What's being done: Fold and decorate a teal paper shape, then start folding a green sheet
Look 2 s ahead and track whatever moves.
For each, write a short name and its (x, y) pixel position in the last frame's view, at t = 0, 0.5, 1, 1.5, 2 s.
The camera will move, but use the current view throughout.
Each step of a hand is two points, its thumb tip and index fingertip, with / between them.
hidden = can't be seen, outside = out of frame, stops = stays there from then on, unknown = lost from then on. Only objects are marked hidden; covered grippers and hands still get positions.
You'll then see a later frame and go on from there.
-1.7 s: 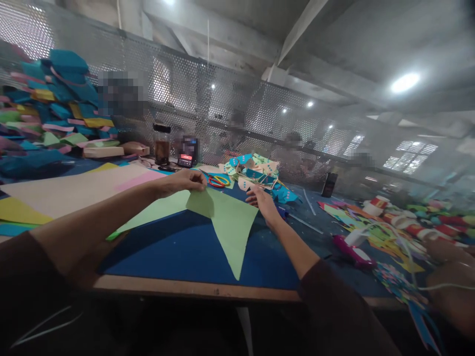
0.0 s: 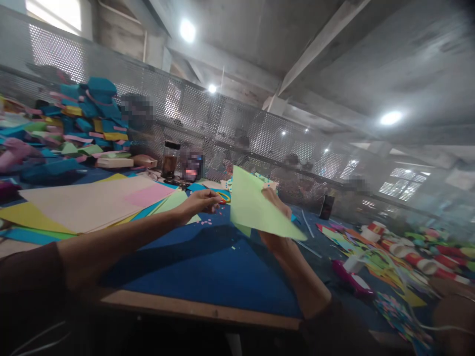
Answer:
light green folded paper sheet: (252, 206) (217, 223) (228, 231) (224, 228) (220, 230)
left hand: (226, 198)/(222, 202) (225, 194)/(236, 195) (225, 209)/(215, 211) (221, 208)/(217, 211) (220, 210)/(214, 212)
right hand: (251, 201)/(251, 203) (241, 198)/(249, 207) (245, 202)/(253, 212) (241, 208)/(239, 214) (236, 217)/(237, 212)

